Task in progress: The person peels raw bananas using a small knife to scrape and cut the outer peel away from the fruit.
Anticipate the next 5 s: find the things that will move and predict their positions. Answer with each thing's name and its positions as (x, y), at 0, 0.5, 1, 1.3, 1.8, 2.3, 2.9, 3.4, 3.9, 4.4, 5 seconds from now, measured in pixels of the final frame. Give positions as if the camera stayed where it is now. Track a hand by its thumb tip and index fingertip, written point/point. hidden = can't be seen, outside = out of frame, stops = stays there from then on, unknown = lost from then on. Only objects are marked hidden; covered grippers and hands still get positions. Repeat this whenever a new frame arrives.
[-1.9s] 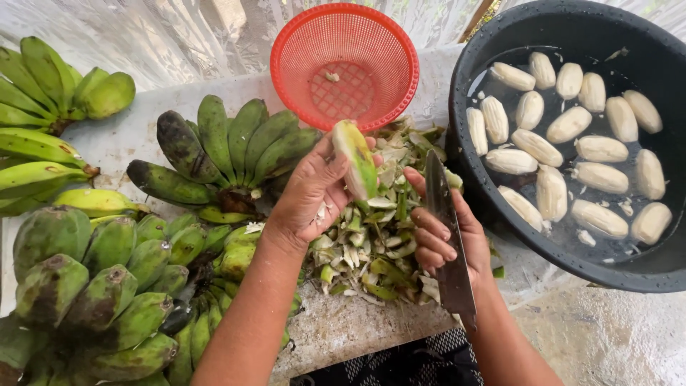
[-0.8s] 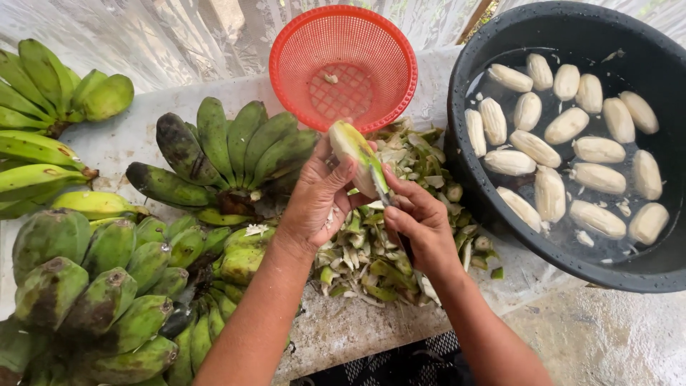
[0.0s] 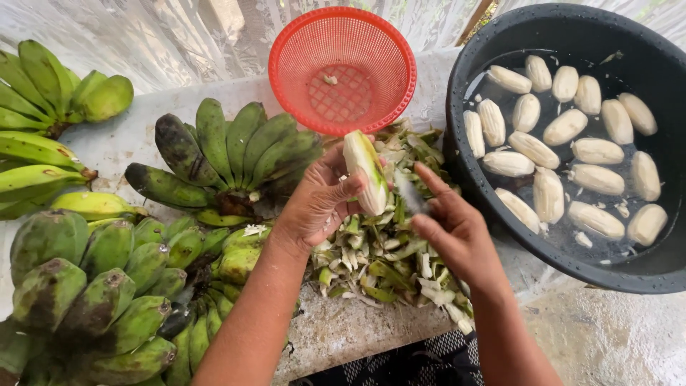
kitchen knife: (429, 220) (416, 219) (410, 239) (424, 238) (417, 237) (428, 230) (434, 232) (440, 242) (409, 238) (413, 216) (431, 226)
pale, mostly peeled banana: (366, 173) (368, 175) (371, 171) (372, 179) (382, 178) (381, 178) (383, 181) (341, 145) (355, 160) (368, 179) (356, 180)
left hand: (360, 178)/(370, 137) (357, 177)/(374, 146) (371, 187)/(370, 143) (367, 194)/(378, 150) (388, 198)/(387, 151) (390, 200)/(389, 150) (379, 194)/(390, 152) (324, 147)/(339, 113) (335, 151)/(355, 122) (357, 167)/(375, 144) (343, 161)/(376, 147)
right hand: (413, 224)/(421, 172) (390, 223)/(393, 167) (399, 207)/(389, 171) (424, 210)/(401, 186) (402, 214)/(398, 164) (429, 195)/(402, 171) (439, 194)/(406, 194) (440, 214)/(412, 183) (385, 249)/(394, 183) (389, 228)/(385, 180) (413, 214)/(410, 181)

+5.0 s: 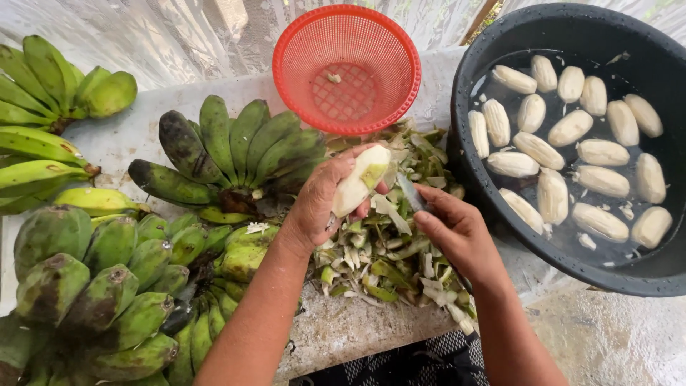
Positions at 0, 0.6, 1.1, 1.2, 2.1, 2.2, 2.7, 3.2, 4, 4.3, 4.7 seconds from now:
kitchen knife: (434, 227) (413, 217) (420, 218) (431, 216) (406, 212) (406, 209) (413, 200) (421, 201) (435, 226) (431, 226) (416, 199)
pale, mostly peeled banana: (360, 180) (365, 184) (372, 193) (368, 191) (364, 175) (364, 177) (363, 180) (367, 184) (363, 175) stops
left hand: (347, 161)/(380, 148) (349, 164)/(380, 156) (360, 173)/(389, 161) (357, 171)/(388, 157) (350, 162)/(373, 141) (354, 161)/(376, 140) (357, 163)/(379, 145) (363, 170)/(384, 150) (350, 157)/(368, 148) (340, 150)/(363, 138) (347, 156)/(366, 139)
right hand: (417, 215)/(414, 182) (384, 227)/(392, 164) (406, 195)/(406, 163) (432, 189)/(417, 161) (375, 222)/(399, 151) (374, 219)/(397, 147) (381, 207)/(394, 151) (394, 204)/(395, 151) (425, 200)/(413, 159) (428, 188)/(398, 192) (399, 177)/(397, 188)

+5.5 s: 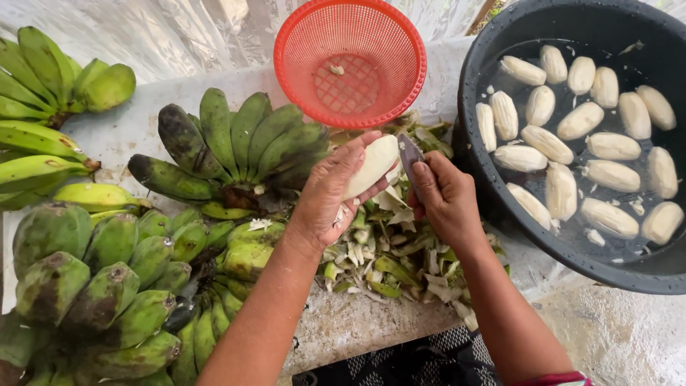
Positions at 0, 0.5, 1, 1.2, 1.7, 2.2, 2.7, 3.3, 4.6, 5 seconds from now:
kitchen knife: (427, 193) (418, 210) (408, 209) (399, 226) (401, 213) (427, 199) (420, 200) (414, 197) (413, 206) (418, 194)
right hand: (415, 165)/(415, 184) (397, 194)/(397, 206) (384, 192)/(387, 201) (370, 207)/(370, 201) (373, 202)/(375, 190) (406, 172)/(406, 189) (406, 171)/(403, 190) (401, 170)/(401, 187) (398, 170)/(399, 192) (409, 160)/(401, 178)

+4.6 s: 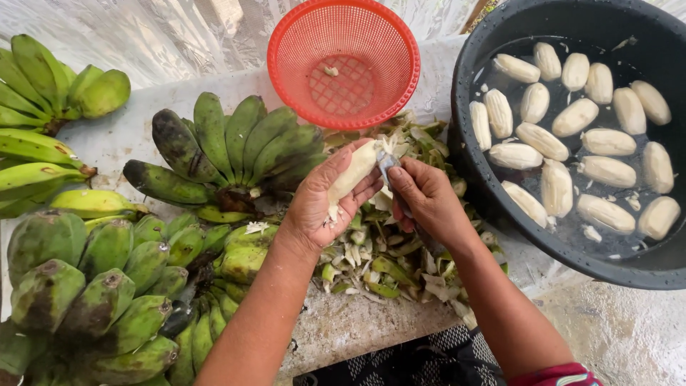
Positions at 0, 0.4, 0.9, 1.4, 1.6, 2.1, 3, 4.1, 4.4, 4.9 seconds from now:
kitchen knife: (408, 205) (412, 192) (389, 215) (385, 213) (401, 189) (386, 211) (391, 209) (402, 219) (423, 218) (435, 225)
pale, mostly peeled banana: (354, 173) (360, 170) (359, 167) (357, 165) (356, 166) (356, 167) (355, 167) (351, 165) (356, 150) (394, 181)
left hand: (341, 153)/(368, 142) (345, 153)/(372, 143) (343, 150)/(368, 139) (340, 151)/(367, 136) (341, 151)/(366, 135) (341, 150)/(367, 136) (339, 151)/(363, 136) (336, 157)/(331, 133) (349, 156)/(350, 125) (387, 193)/(383, 133)
right hand: (392, 169)/(394, 191) (403, 159)/(395, 177) (369, 188)/(361, 195) (365, 194)/(361, 199) (384, 171)/(379, 183) (363, 193)/(358, 195) (367, 193)/(363, 191) (358, 205)/(375, 205) (408, 185)/(403, 206) (412, 170)/(407, 182)

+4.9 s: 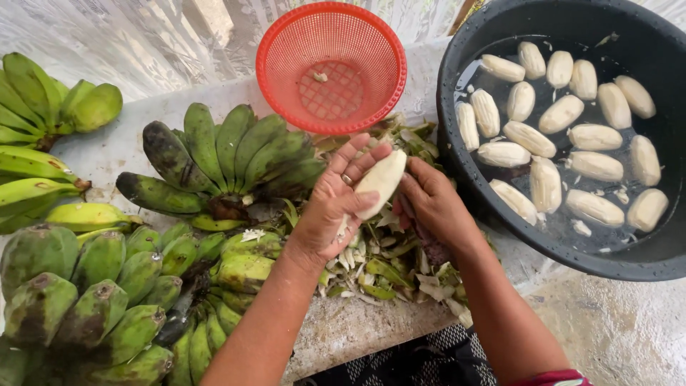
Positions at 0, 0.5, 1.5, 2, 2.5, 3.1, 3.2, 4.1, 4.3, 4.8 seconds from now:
kitchen knife: (423, 225) (425, 202) (424, 202) (399, 243) (418, 204) (413, 202) (405, 210) (414, 222) (417, 216) (396, 215)
pale, mostly peeled banana: (379, 183) (369, 177) (367, 179) (366, 178) (359, 184) (356, 184) (358, 180) (351, 172) stops
left hand: (373, 195)/(368, 136) (363, 183)/(375, 150) (361, 184)/(373, 150) (349, 173)/(369, 149) (348, 173)/(368, 152) (351, 174)/(367, 153) (350, 172)/(366, 152) (325, 153)/(359, 142) (327, 155)/(362, 142) (337, 162)/(363, 144)
right hand: (398, 172)/(395, 184) (409, 175)/(411, 193) (411, 171)/(412, 190) (367, 229)/(374, 231) (396, 181)/(402, 201) (389, 182)/(393, 195) (375, 198)/(382, 206) (394, 198)/(392, 211) (407, 186)/(406, 205) (364, 202)/(363, 199)

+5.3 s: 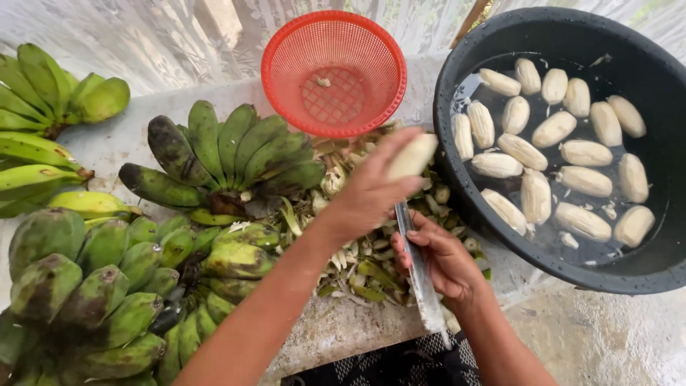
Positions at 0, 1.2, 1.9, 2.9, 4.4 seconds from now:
kitchen knife: (419, 270) (310, 175) (314, 229) (301, 229) (389, 198)
pale, mostly peeled banana: (411, 159) (465, 91) stops
green unpeeled banana: hidden hidden (275, 199) (272, 200) (375, 164)
left hand: (414, 183)/(414, 132) (259, 152)/(248, 115) (265, 149)/(251, 113) (275, 160)/(258, 118) (380, 189)/(367, 149)
right hand: (413, 232)/(399, 220) (276, 192)/(287, 127) (293, 243)/(307, 218) (286, 243)/(287, 198) (382, 198)/(389, 161)

